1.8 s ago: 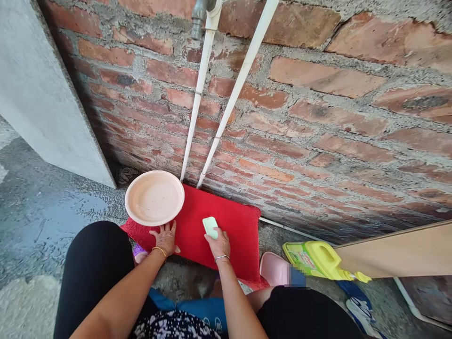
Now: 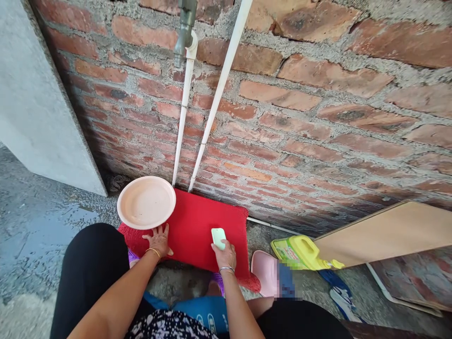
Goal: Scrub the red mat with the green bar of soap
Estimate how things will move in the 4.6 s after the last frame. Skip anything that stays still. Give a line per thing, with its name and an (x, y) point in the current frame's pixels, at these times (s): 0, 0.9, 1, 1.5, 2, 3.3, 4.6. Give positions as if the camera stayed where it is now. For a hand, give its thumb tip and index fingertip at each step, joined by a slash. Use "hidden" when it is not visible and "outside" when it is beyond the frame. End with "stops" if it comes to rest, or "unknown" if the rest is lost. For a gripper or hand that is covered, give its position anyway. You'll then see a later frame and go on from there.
green bar of soap: (219, 238) (222, 239) (229, 241) (235, 242) (236, 243) (189, 242) (168, 229)
left hand: (170, 255)/(167, 224) (172, 254)/(168, 224) (173, 254)/(168, 224) (175, 254)/(168, 223) (173, 255)/(167, 222) (149, 240)/(145, 234) (149, 235)/(146, 232)
right hand: (214, 244)/(221, 241) (218, 244)/(227, 240) (222, 244)/(231, 243) (226, 242)/(235, 245) (229, 242)/(238, 246) (187, 255)/(192, 247) (164, 241)/(170, 234)

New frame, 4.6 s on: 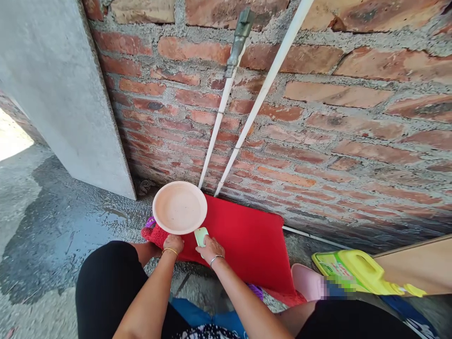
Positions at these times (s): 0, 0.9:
green bar of soap: (201, 236) (214, 252)
right hand: (199, 249)/(204, 242) (213, 268)/(216, 258)

